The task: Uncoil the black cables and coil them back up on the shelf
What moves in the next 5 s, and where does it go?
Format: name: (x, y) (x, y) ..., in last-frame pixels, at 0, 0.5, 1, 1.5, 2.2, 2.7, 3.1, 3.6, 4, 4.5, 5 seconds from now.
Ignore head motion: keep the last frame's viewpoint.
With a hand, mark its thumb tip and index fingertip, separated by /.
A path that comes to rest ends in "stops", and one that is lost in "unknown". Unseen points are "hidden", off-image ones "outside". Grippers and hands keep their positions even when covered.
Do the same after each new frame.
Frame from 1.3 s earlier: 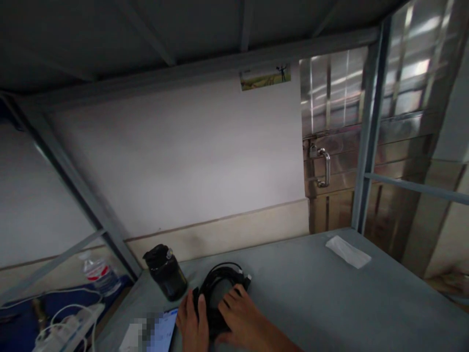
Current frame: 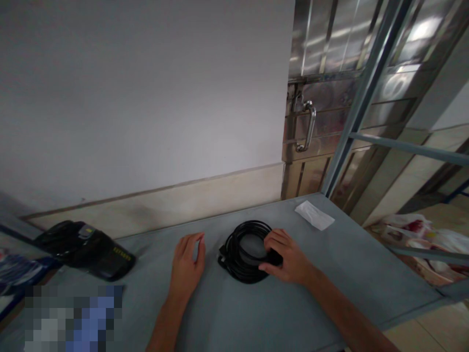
black cable: (250, 250) (251, 251) (251, 251) (251, 251) (251, 251) (251, 251) (251, 251) (251, 251) (250, 249) (271, 229) (272, 230)
coiled black cable: (250, 253) (251, 253) (251, 253) (251, 253) (251, 253) (251, 253) (251, 253) (251, 253) (250, 251) (270, 232) (271, 233)
left hand: (203, 241)/(205, 235) (195, 244)/(197, 239) (196, 243)/(198, 239) (193, 242)/(195, 238) (196, 243)/(200, 239) (197, 248)/(202, 245) (197, 249)/(202, 245) (192, 253)/(196, 249) (192, 252)/(196, 248) (199, 253)/(203, 249) (202, 253)/(206, 250)
right hand: (258, 266)/(268, 256) (290, 221)/(291, 240) (291, 220)/(296, 241) (290, 221)/(296, 242) (286, 224)/(295, 243) (283, 225)/(293, 244) (276, 232)/(285, 247) (274, 234)/(283, 249) (249, 283)/(257, 262) (261, 250)/(274, 243) (265, 243)/(276, 241)

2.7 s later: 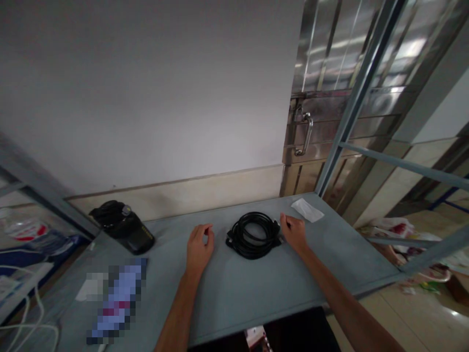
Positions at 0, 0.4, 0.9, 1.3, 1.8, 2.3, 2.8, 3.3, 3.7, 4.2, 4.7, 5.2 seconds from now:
black cable: (254, 235) (254, 235) (254, 235) (252, 234) (270, 220) (271, 220) (273, 218) (297, 188) (246, 244) (234, 268) (219, 271) (233, 290)
coiled black cable: (254, 237) (254, 237) (254, 237) (252, 236) (270, 222) (270, 222) (274, 221) stops
left hand: (210, 230)/(213, 228) (210, 231)/(213, 228) (206, 234)/(209, 231) (206, 233)/(209, 231) (212, 234)/(214, 232) (213, 234)/(216, 232) (211, 234)/(214, 232) (214, 234)/(216, 232) (226, 270)/(234, 259) (235, 305)/(239, 299) (177, 321)/(174, 317) unknown
right hand: (281, 215)/(288, 231) (275, 219)/(282, 233) (273, 221)/(280, 234) (252, 259)/(258, 244) (262, 236)/(272, 230) (265, 230)/(274, 229) (271, 222)/(278, 225) (306, 186)/(301, 202) (248, 268)/(244, 268) (230, 287)/(236, 295) (245, 278)/(240, 287) unknown

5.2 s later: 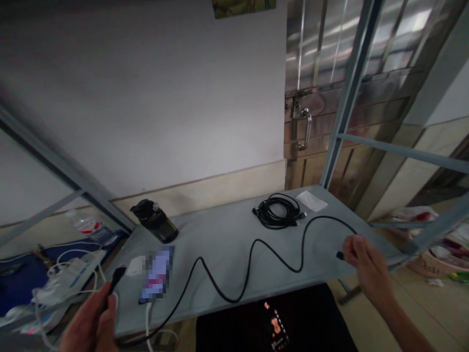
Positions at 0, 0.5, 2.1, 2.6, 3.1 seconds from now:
black cable: (241, 263) (257, 280) (234, 270) (227, 257) (220, 246)

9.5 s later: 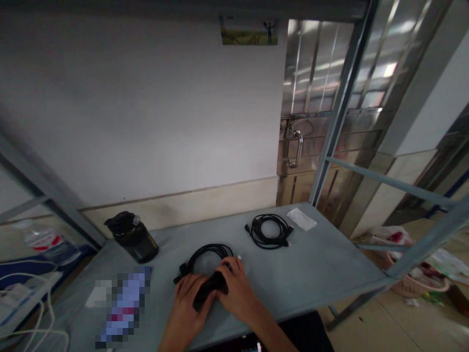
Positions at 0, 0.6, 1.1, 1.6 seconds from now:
black cable: (210, 270) (205, 267) (203, 269) (200, 268)
left hand: (212, 291)/(210, 281) (208, 285)/(207, 276) (202, 286)/(204, 278) (209, 287)/(204, 275)
right hand: (220, 290)/(214, 274) (266, 245)/(262, 236) (274, 244)/(271, 242) (275, 244)/(272, 243)

